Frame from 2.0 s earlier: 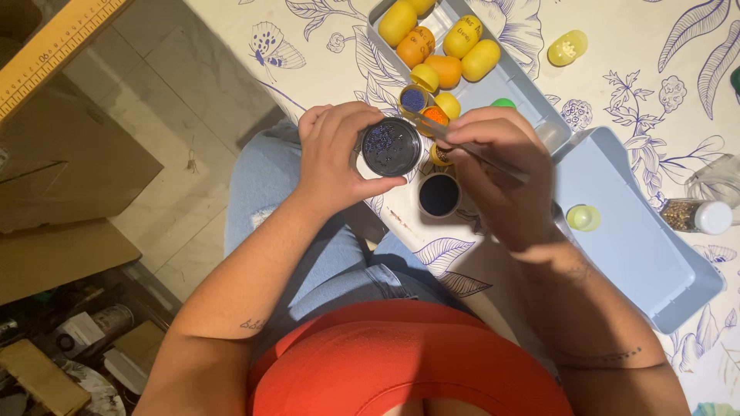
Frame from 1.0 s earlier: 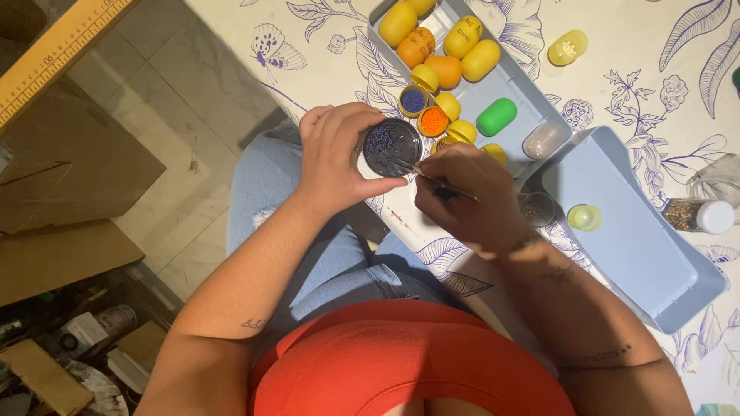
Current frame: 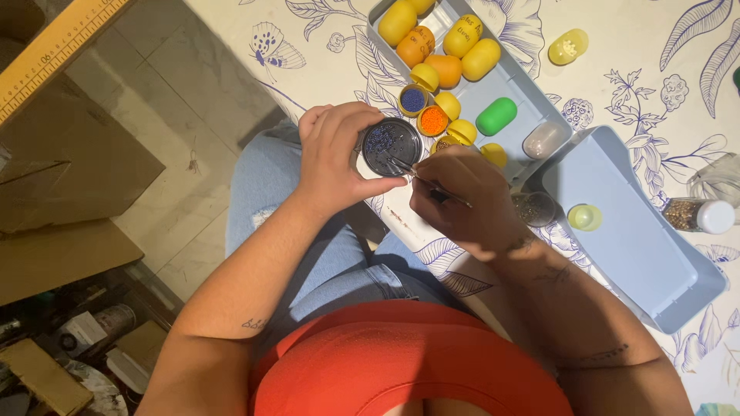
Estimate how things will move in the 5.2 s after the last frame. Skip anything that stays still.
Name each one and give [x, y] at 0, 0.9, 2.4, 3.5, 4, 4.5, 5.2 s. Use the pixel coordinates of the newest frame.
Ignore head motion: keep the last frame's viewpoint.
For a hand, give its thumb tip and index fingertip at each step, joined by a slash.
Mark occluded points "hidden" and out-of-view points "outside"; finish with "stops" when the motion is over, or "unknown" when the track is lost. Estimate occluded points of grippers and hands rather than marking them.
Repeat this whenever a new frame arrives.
metal tweezers: [430, 184] [430, 186] [437, 178] [451, 167] [442, 178] [439, 175] [465, 156]
right hand: [412, 180]/[420, 181] [413, 180]/[420, 186] [416, 175]/[422, 172] [425, 160]/[434, 160] [416, 178]/[426, 175] [418, 172]/[422, 170] [446, 147]/[448, 147]

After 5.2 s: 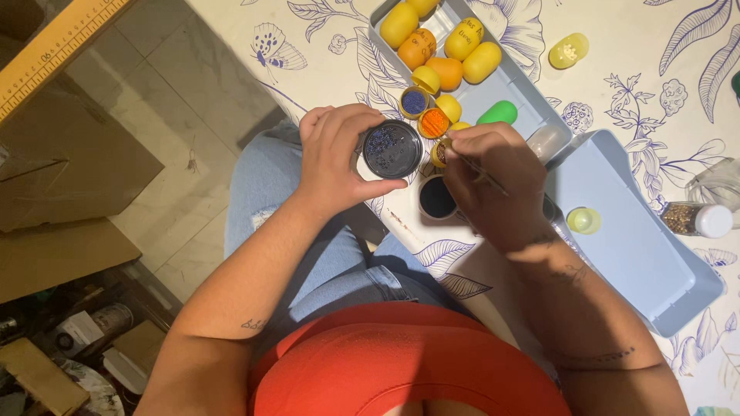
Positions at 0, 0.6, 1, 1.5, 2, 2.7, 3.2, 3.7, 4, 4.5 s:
metal tweezers: [466, 158] [443, 172] [469, 159] [450, 172] [443, 171] [466, 158] [449, 172] [444, 172] [475, 154] [462, 166]
right hand: [447, 149]/[449, 150] [418, 170]/[430, 164] [446, 152]/[450, 152] [422, 166]/[433, 162] [418, 165]/[429, 163] [448, 151]/[450, 150] [419, 165]/[432, 164] [417, 165]/[426, 165] [452, 146]/[461, 148] [430, 161]/[443, 156]

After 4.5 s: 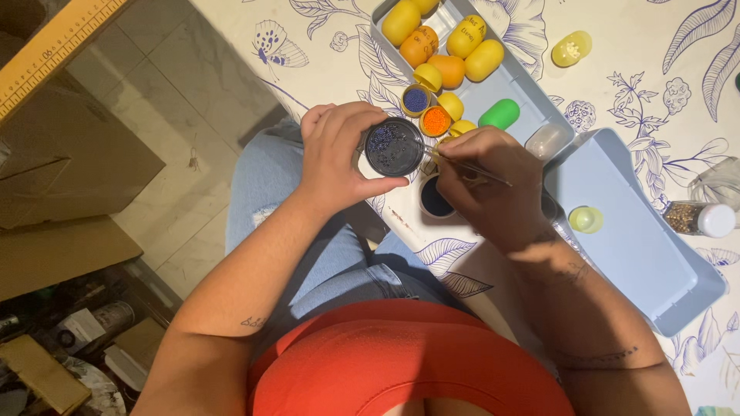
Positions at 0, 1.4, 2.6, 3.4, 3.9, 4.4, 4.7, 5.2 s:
metal tweezers: [464, 164] [468, 154] [448, 164] [453, 167] [445, 162] [445, 167] [473, 150] [452, 165]
right hand: [431, 160]/[444, 154] [444, 148]/[453, 148] [424, 161]/[432, 154] [423, 161]/[434, 158] [423, 162]/[435, 156] [422, 164]/[432, 158] [448, 144]/[458, 142] [425, 163]/[438, 155]

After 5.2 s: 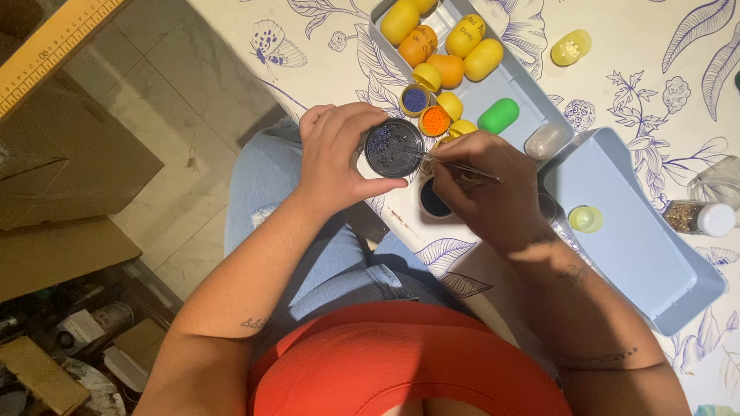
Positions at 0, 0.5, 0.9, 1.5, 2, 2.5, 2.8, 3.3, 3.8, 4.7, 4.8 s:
metal tweezers: [452, 165] [451, 164] [451, 165] [458, 163] [450, 165] [451, 163] [450, 162] [465, 154] [464, 170] stops
right hand: [425, 163]/[438, 155] [423, 160]/[434, 155] [423, 162]/[437, 158] [427, 162]/[442, 156] [422, 165]/[436, 158] [422, 164]/[437, 158] [423, 166]/[439, 157] [441, 158]/[456, 152] [425, 168]/[442, 166] [431, 172]/[445, 168] [436, 171]/[447, 167]

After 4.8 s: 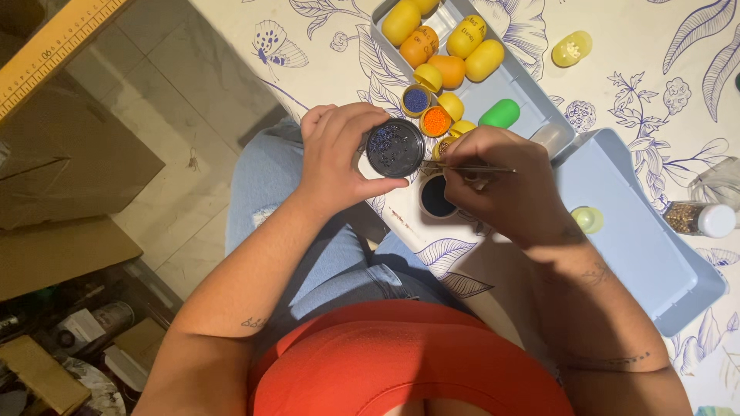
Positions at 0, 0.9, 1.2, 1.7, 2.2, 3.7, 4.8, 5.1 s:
round black lid: [395, 148] [374, 175] [382, 192] [383, 186] [370, 162] [366, 164] [374, 161] [374, 161]
metal tweezers: [468, 169] [472, 177] [476, 192] [473, 186] [475, 140] [486, 158] [494, 152] [510, 149]
left hand: [414, 185]/[386, 116] [363, 218]/[382, 127] [365, 229]/[393, 152] [365, 224]/[390, 146] [361, 195]/[369, 122] [357, 195]/[370, 123] [363, 193]/[373, 129] [364, 192]/[373, 127]
right hand: [437, 171]/[448, 167] [434, 195]/[446, 172] [434, 212]/[454, 200] [433, 207]/[456, 196] [455, 132]/[471, 139] [459, 164]/[470, 158] [480, 166]/[485, 158] [487, 156]/[496, 148]

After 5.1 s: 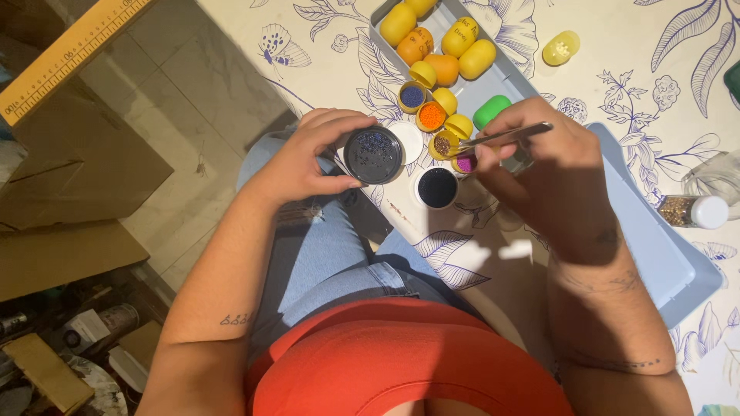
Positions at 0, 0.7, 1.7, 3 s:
round black lid: [373, 155] [400, 141] [387, 140] [388, 158]
metal tweezers: [501, 139] [497, 148] [513, 115] [481, 139]
left hand: [364, 185]/[373, 123] [399, 181]/[379, 106] [395, 178]/[375, 107] [391, 199]/[389, 121]
right hand: [480, 146]/[487, 137] [476, 143]/[466, 120] [494, 127]/[506, 94] [456, 151]/[459, 135]

